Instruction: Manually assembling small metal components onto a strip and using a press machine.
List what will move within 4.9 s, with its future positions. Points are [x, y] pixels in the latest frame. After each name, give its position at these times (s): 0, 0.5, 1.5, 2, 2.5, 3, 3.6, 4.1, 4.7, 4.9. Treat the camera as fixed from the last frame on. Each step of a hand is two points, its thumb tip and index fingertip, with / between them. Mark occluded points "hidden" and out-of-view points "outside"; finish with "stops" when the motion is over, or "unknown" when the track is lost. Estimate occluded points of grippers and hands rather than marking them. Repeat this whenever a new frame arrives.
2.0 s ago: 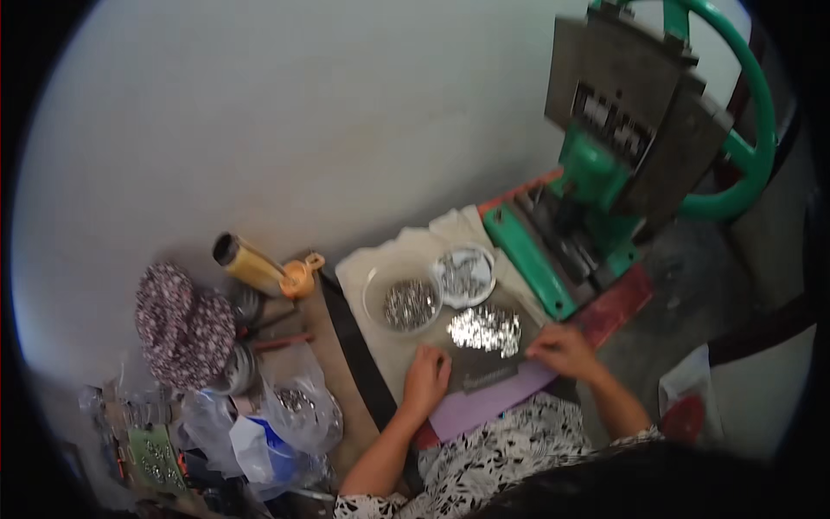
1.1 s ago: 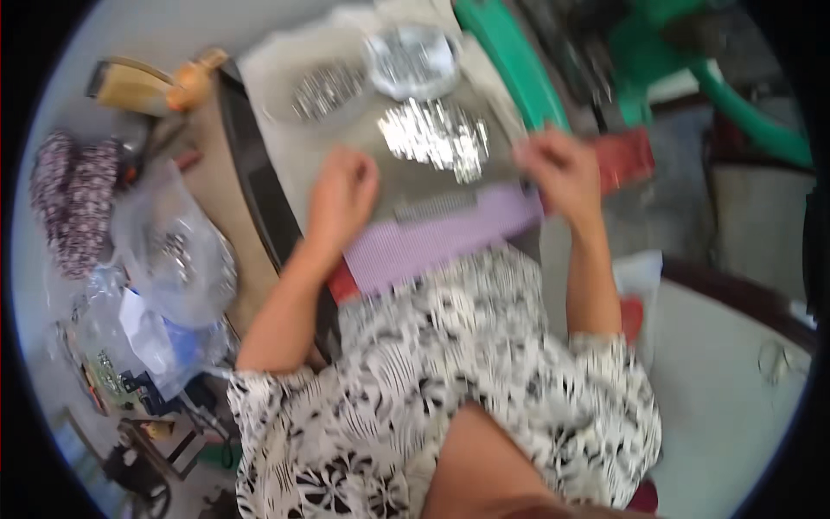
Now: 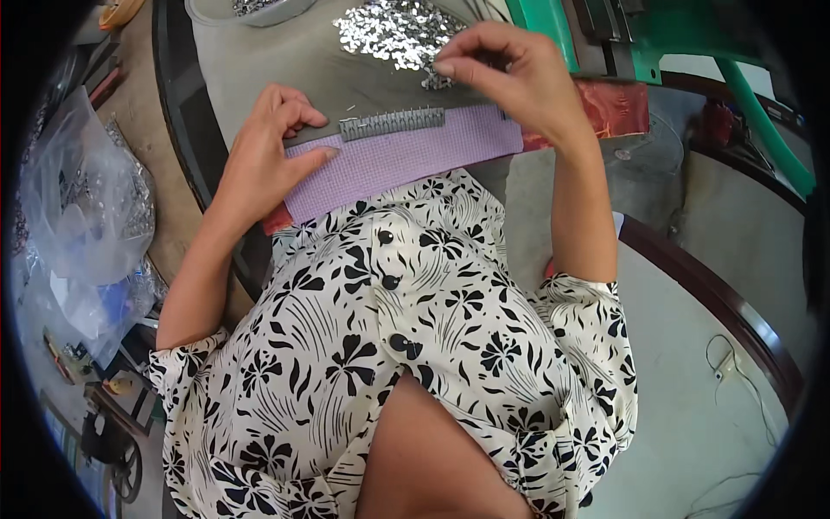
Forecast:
slotted grey metal jig strip: [386, 125] [349, 121] [342, 121] [340, 119] [354, 116] [369, 113] [374, 112] stops
left hand: [320, 153]/[311, 123] [328, 142]/[314, 116] [332, 136]/[317, 113] [332, 134]/[318, 114] unknown
right hand: [442, 68]/[443, 56] [386, 111]/[388, 105] [368, 112]/[371, 100] [372, 111]/[379, 104] [368, 112]/[371, 103] [384, 64]/[390, 55] [403, 65]/[404, 55] [439, 88]/[437, 85] [430, 95]/[429, 85] [490, 97]/[488, 86]

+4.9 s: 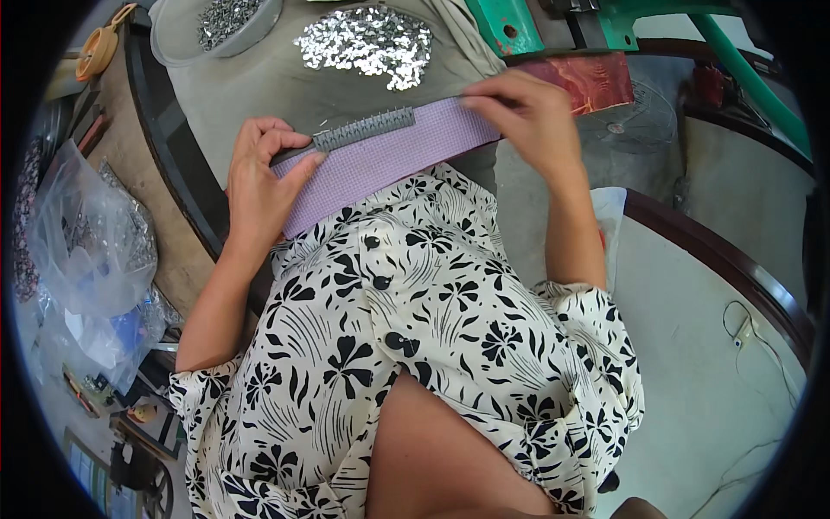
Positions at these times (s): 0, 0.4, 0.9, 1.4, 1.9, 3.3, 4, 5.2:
flat steel cover bar: hidden [511, 98] [398, 112] [349, 130] [401, 71] [432, 64] [432, 64] [360, 128]
left hand: [315, 159]/[297, 144] [308, 156]/[296, 142] [299, 142]/[293, 144] [306, 138]/[295, 149] [301, 151]/[291, 153] [300, 148]/[292, 148] [293, 155]/[288, 153] [306, 147]/[292, 155]
right hand: [470, 101]/[467, 90] [521, 111]/[519, 88] [432, 126]/[430, 100] [379, 133]/[369, 110] [430, 85]/[429, 64] [330, 127]/[331, 111] [373, 29]/[374, 16] [398, 124]/[396, 98]

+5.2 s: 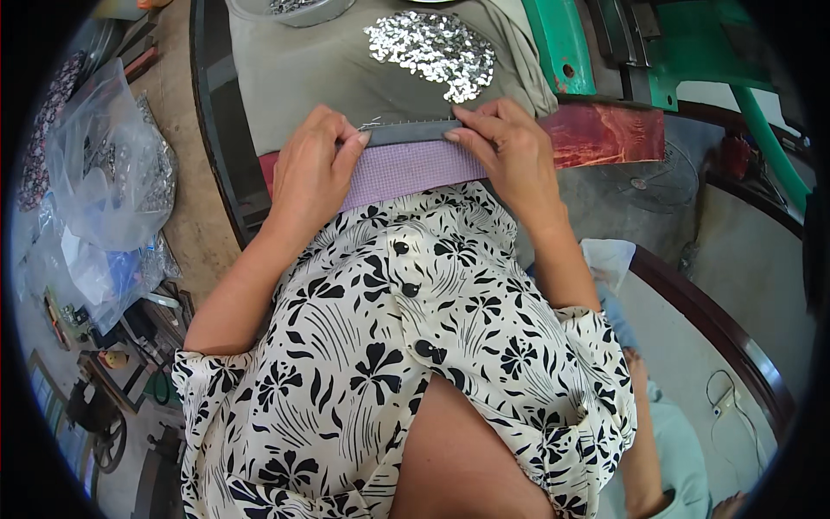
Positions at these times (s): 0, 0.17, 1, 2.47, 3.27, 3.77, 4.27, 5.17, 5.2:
slotted grey metal jig strip: [402, 138] [400, 139] [585, 64] [584, 27] [571, 20] [571, 20] [571, 20] [593, 21] [596, 21]
flat steel cover bar: [412, 131] [411, 129] [606, 69] [594, 49] [579, 26] [579, 26] [579, 26] [600, 29] [602, 30]
dark steel sliding die block: [622, 32] [622, 32] [622, 32] [622, 32] [616, 25] [592, 20] [586, 22] [602, 22] [604, 22]
left hand: [358, 135]/[342, 139] [359, 142]/[350, 131] [599, 23]/[616, 21] [599, 42]/[643, 45] [613, 63]/outside [596, 66]/outside [591, 68]/outside [594, 61]/outside [595, 61]/outside
right hand: [452, 136]/[455, 110] [455, 140]/[464, 121] [628, 104]/[643, 98] [651, 53]/[655, 41] [639, 26]/[628, 23] [622, 18]/[609, 17] [615, 20]/[606, 14] [615, 58]/[619, 67] [617, 60]/[621, 67]

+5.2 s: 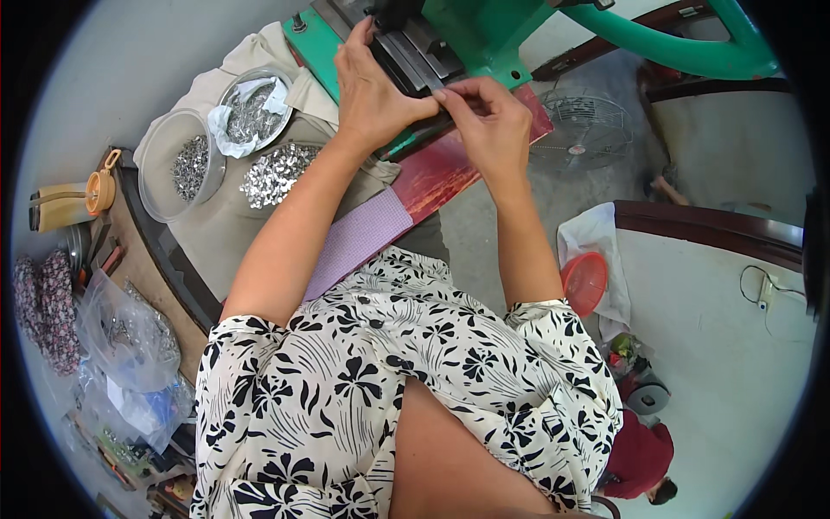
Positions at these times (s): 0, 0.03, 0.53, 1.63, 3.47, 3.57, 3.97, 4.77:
green press handwheel: [681, 32] [681, 32] [681, 32] [681, 32] hidden [702, 38] [706, 44] [706, 50]
dark steel sliding die block: [414, 62] [416, 61] [418, 61] [410, 68] [408, 39] [398, 40] [400, 40] [406, 44]
left hand: [432, 97]/[365, 22] [433, 96]/[366, 22] [436, 97]/[366, 25] [437, 111]/[361, 25] [420, 69]/[377, 13] [412, 69]/[367, 15] [412, 73]/[368, 14] [419, 67]/[372, 11]
right hand: [435, 91]/[448, 93] [438, 91]/[449, 92] [455, 51]/[447, 37] [446, 46]/[437, 40] unknown

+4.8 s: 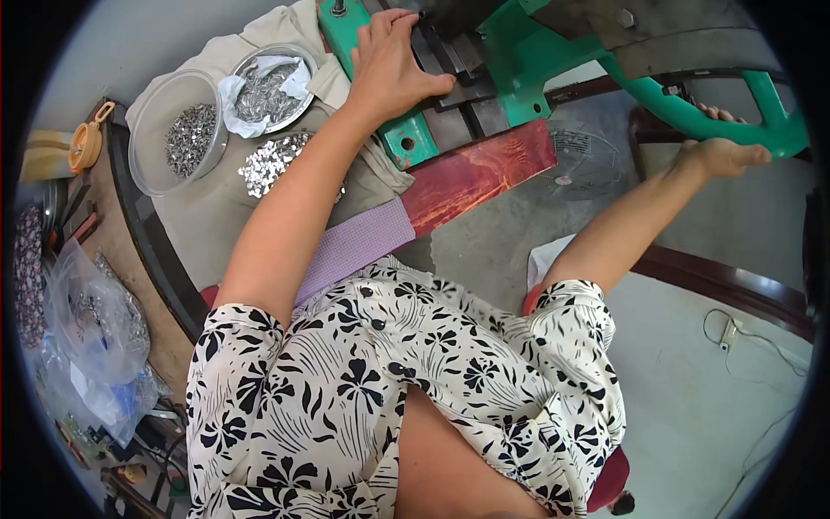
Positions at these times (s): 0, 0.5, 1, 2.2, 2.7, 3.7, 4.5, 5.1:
slotted grey metal jig strip: hidden hidden [445, 76] [453, 80] [340, 129] [263, 224] [306, 262] [306, 262]
flat steel cover bar: hidden hidden [454, 78] [458, 83] [340, 128] [402, 206] [391, 200] [391, 200]
green press handwheel: [711, 110] [705, 104] [702, 98] [663, 94] stops
dark steel sliding die block: [444, 54] [443, 53] [442, 82] stops
left hand: [443, 78]/[410, 14] [440, 78]/[406, 16] [431, 114]/[405, 45] [435, 110]/[415, 42] [291, 113]/[319, 119] [239, 234]/[258, 225] [248, 199]/[243, 189] [247, 227]/[242, 221]

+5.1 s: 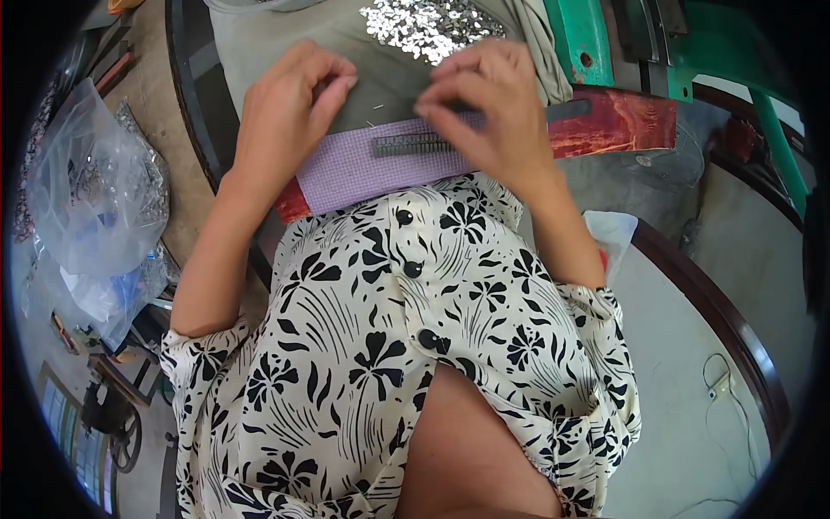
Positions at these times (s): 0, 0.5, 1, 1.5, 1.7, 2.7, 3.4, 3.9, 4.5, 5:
left hand: [341, 83]/[336, 74] [370, 155]/[368, 144] [369, 158]/[368, 142] [358, 63]/[360, 50] [370, 45]/[374, 31] [342, 68]/[337, 55] [376, 143]/[372, 134] [385, 156]/[383, 140] [388, 47]/[389, 34] [364, 80]/[363, 68]
right hand: [426, 110]/[437, 102] [404, 150]/[406, 140] [404, 147]/[400, 139] [412, 73]/[415, 63] [401, 39]/[410, 30] [404, 61]/[415, 49] [411, 50]/[421, 41] [419, 149]/[419, 141] [419, 64]/[426, 54] [436, 63]/[438, 53]

